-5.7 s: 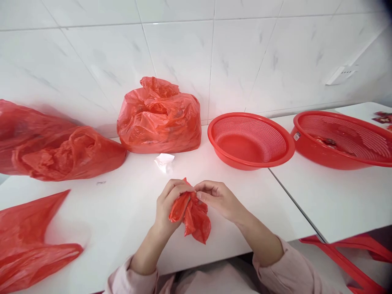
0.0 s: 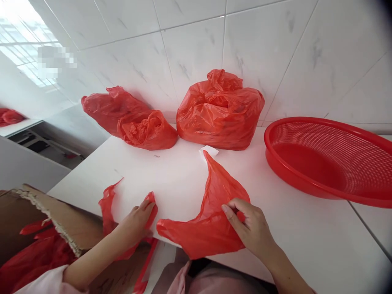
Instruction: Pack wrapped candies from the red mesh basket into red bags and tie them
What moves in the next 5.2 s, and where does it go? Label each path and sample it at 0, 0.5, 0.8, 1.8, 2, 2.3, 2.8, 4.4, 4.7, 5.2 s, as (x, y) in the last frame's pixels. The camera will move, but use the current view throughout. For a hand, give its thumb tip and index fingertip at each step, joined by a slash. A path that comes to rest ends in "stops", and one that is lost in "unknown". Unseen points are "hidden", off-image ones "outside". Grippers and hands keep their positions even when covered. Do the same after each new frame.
flat red plastic bag: (214, 216) (216, 209) (231, 205) (226, 211) (223, 222) (256, 221) (261, 208) (199, 180) (199, 178) (205, 183)
torn red plastic bag: (105, 179) (134, 190) (220, 200) (225, 215) (226, 219) (259, 252) (276, 242) (241, 221) (234, 214) hidden
red mesh basket: (329, 160) (329, 160) (329, 160) (329, 160) (329, 160) (329, 160) (349, 139) hidden hidden hidden
red mesh basket: hidden hidden hidden hidden hidden hidden hidden (311, 181) (340, 164) (340, 164)
right hand: (227, 209)/(234, 221) (220, 209)/(224, 216) (213, 231)/(211, 220) (228, 207)/(240, 220) (227, 212)/(237, 219) (284, 189)/(293, 172) (360, 151)/(350, 145) (295, 228)/(275, 214) (293, 212)/(285, 198) (230, 229)/(222, 229)

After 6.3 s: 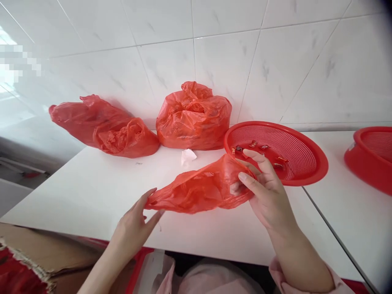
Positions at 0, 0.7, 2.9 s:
flat red plastic bag: (199, 189) (173, 190) (27, 196)
left hand: (161, 207)/(155, 190) (151, 212)/(159, 211) (120, 163)/(113, 160)
right hand: (242, 174)/(245, 153) (185, 187)/(187, 184) (187, 200)/(182, 203)

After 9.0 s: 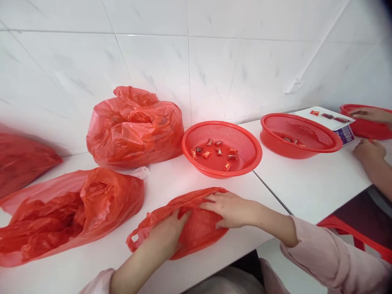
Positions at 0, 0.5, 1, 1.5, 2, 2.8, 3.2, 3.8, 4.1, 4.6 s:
red plastic bag with handles: (187, 222) (186, 226) (189, 219) (203, 219) (202, 217) stops
dark brown wrapped candy: (198, 150) (198, 150) (205, 142) (198, 203) (198, 197) stops
red wrapped candy: (206, 154) (207, 173) (207, 193) (207, 214) (213, 197) stops
red and gold wrapped candy: (227, 167) (227, 167) (227, 167) (227, 167) (227, 167) (224, 156) (219, 168) (210, 192) (204, 209) (204, 209)
dark red wrapped candy: (219, 152) (219, 152) (219, 152) (219, 152) (219, 152) hidden hidden (214, 192) (211, 216) (211, 216)
right hand: (217, 226)/(199, 208) (207, 158)/(197, 146) (207, 148)/(204, 148) (204, 203)/(193, 197) (222, 196)/(205, 190) (221, 156)/(222, 155) (215, 155)/(215, 153) (206, 202)/(210, 198) (219, 183)/(215, 186) (236, 164)/(231, 158)

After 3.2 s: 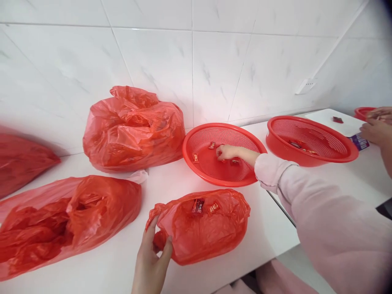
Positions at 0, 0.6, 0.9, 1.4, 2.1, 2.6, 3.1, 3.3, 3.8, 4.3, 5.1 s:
red and gold wrapped candy: (221, 174) (211, 202) (204, 221) (204, 221) (204, 221) (204, 221) (204, 221) (204, 221) (204, 221) hidden hidden
dark red wrapped candy: hidden (215, 205) (211, 233) stops
pair of red wrapped candies: (235, 162) (235, 162) (235, 162) (236, 161) (223, 160) (218, 213) (216, 220) stops
pair of dark wrapped candies: (213, 146) (213, 146) (213, 146) (213, 146) (213, 146) (213, 146) (213, 146) (213, 146) (223, 148) (208, 218) (198, 229)
left hand: (170, 232)/(158, 212) (174, 229)/(163, 210) (172, 232)/(161, 211) (171, 232)/(160, 213) (172, 232)/(160, 211) (173, 234)/(161, 211) (170, 232)/(162, 214) (174, 233)/(169, 216) (171, 233)/(165, 217) (173, 230)/(164, 212) (171, 235)/(164, 217)
right hand: (217, 160)/(217, 158) (206, 215)/(210, 210) (221, 196)/(216, 199) (239, 170)/(234, 164) (220, 165)/(218, 162) (215, 202)/(209, 204) (226, 149)/(221, 147) (220, 143)/(219, 139) (218, 153)/(219, 152) (206, 211)/(196, 210) unknown

